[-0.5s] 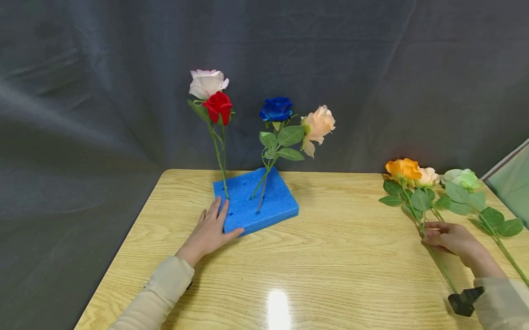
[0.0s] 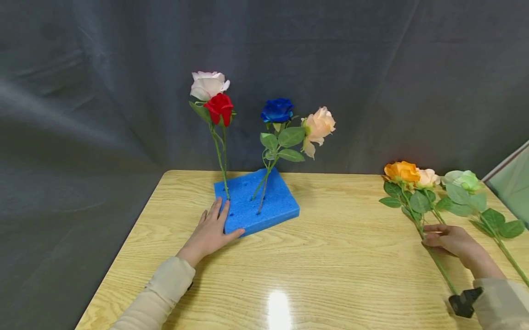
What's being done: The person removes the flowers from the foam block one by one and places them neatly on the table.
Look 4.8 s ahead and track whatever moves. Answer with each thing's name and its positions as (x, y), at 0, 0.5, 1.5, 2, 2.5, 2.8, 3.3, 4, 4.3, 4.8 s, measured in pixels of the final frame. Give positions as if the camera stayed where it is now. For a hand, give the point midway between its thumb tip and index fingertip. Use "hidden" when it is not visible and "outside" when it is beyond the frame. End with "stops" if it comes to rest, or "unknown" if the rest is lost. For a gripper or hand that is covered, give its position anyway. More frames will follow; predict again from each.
peach rose: (289, 147) (289, 147) (289, 147) (289, 147) (289, 147) (289, 147) (289, 147) (294, 153) (295, 154) (310, 144)

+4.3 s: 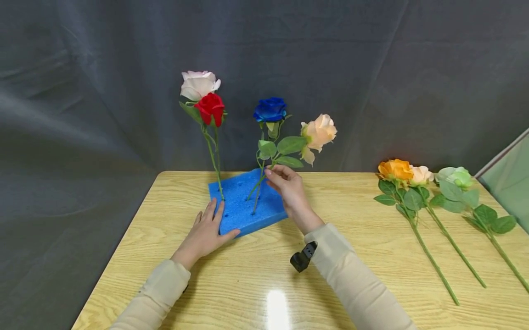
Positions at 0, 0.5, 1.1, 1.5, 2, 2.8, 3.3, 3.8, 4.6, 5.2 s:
peach rose: (288, 153) (303, 144) (328, 145) (334, 155) (342, 166) (362, 188) (368, 198) (369, 203) stops
right hand: (274, 171) (286, 159) (320, 158) (330, 169) (347, 179) (370, 196) (380, 206) (382, 209) (378, 199) (338, 183)

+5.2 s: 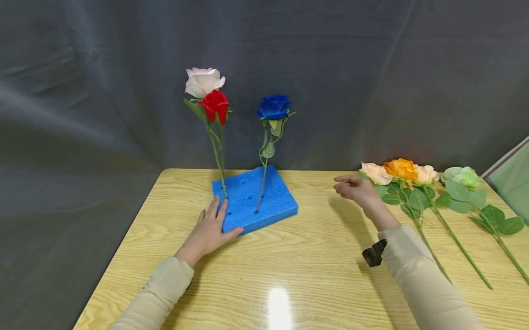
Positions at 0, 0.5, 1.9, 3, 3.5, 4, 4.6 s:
blue rose: (269, 148) (269, 148) (271, 150) (290, 154) (308, 146) (317, 140) (332, 145)
right hand: (342, 182) (302, 186) (266, 195) (272, 188) (287, 178) (304, 172) (326, 174)

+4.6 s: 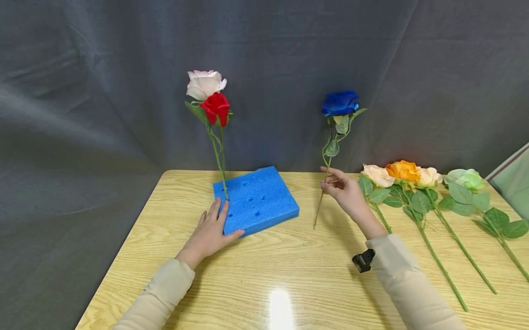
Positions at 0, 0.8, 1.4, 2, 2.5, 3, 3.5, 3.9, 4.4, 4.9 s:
blue rose: (333, 147) (348, 163) (352, 180) (355, 196) (357, 203) (360, 207) stops
right hand: (328, 176) (355, 188) (360, 201) (365, 212) (372, 220) (374, 223) (374, 223) (374, 221) (370, 200) (344, 190)

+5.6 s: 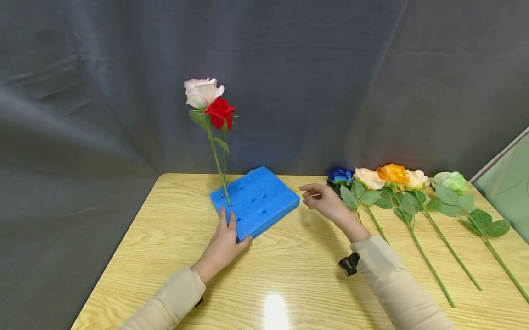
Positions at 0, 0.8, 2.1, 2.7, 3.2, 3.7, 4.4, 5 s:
pale pink rose: (211, 139) (211, 139) (211, 139) (211, 139) (219, 150) (254, 149) (270, 148) (255, 147)
left hand: (247, 224) (257, 229) (235, 212) (235, 213) unknown
right hand: (308, 195) (285, 196) (246, 202) (241, 204) (240, 205) (246, 200) (251, 193) (243, 197)

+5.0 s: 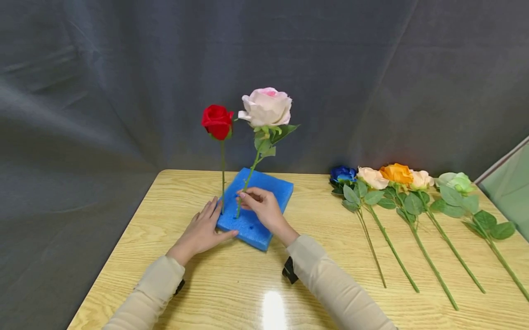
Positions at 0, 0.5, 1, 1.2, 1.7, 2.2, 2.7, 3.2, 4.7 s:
pale pink rose: (261, 146) (263, 146) (270, 148) (273, 149) (277, 149) (326, 126) (334, 145) (337, 165) (332, 209)
right hand: (245, 196) (245, 195) (250, 190) (252, 188) (256, 185) (295, 161) (319, 174) (336, 192) (340, 223)

